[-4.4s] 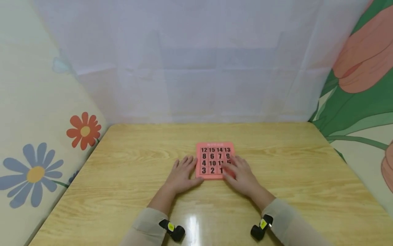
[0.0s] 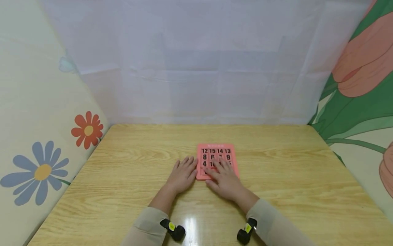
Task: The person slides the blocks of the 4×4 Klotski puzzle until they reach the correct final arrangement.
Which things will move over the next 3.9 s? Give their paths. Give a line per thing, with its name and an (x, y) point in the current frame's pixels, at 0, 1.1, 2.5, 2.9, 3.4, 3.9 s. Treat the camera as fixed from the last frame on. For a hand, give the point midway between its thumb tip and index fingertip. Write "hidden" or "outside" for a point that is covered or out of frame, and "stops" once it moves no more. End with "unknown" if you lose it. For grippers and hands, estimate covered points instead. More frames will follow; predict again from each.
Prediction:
pink number 4 tile: (204, 164) (205, 164) (205, 172) stops
right hand: (193, 173) (192, 164) (193, 162) (192, 158) (191, 161) (191, 164)

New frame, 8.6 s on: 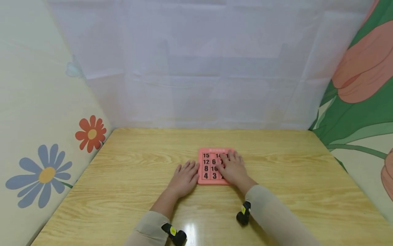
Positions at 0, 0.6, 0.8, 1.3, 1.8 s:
right hand: (206, 157) (201, 157) (204, 157) (216, 157) unknown

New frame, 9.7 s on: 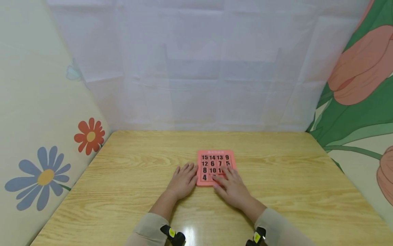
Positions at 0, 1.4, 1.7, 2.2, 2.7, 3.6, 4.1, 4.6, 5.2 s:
pink number 4 tile: (204, 178) (204, 178) (204, 178) (212, 178) (213, 178) hidden hidden hidden hidden
pink number 8 tile: (204, 170) (204, 170) (204, 170) (204, 170) (204, 170) (205, 173) (205, 178) stops
right hand: (200, 179) (196, 179) (192, 179) (199, 179) (200, 177) (193, 172) (193, 177) (195, 170) (193, 164)

